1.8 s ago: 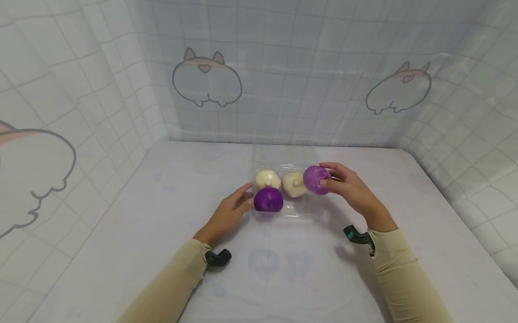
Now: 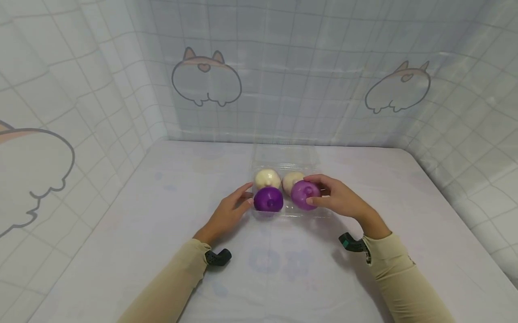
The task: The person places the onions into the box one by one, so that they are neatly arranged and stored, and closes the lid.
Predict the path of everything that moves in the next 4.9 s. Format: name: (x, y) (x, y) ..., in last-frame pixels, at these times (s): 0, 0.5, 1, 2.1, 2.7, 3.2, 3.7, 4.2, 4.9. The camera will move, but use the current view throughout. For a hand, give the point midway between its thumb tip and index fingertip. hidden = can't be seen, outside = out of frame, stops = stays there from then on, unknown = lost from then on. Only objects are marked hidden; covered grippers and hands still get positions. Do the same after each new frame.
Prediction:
right hand: (299, 192) (297, 196) (295, 198) (293, 198) (294, 200) (292, 198) (293, 197) (293, 198) (312, 171)

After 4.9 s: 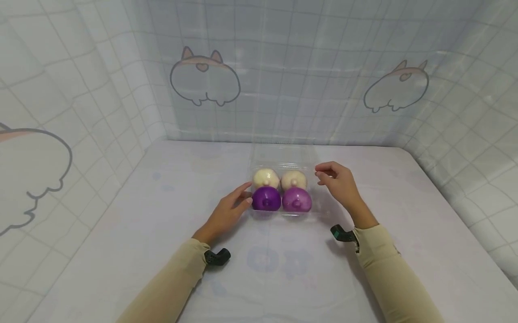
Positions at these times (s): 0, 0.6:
right hand: (311, 171) (317, 163)

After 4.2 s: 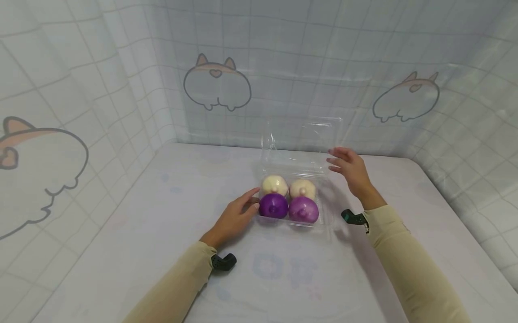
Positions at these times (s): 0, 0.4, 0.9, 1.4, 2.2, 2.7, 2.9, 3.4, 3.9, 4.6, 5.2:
clear plastic box's hinged lid: (300, 144) (301, 146) (302, 150) (303, 157) (303, 166) (301, 174) (301, 179) (298, 188) (297, 191) stops
right hand: (328, 153) (333, 147) (336, 149) (341, 154) (340, 167) (339, 178) (339, 179) (335, 182) (330, 187) stops

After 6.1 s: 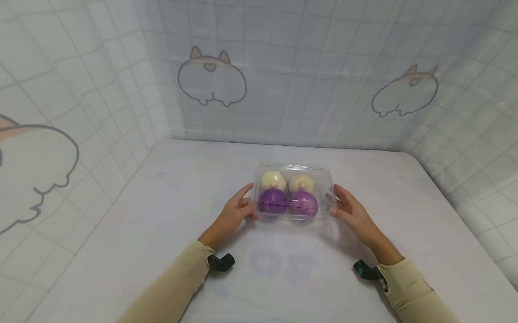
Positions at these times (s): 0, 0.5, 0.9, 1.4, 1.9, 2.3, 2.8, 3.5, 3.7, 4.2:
right hand: (327, 197) (328, 202) (328, 202) (328, 201) (328, 202) (327, 205) (326, 207) stops

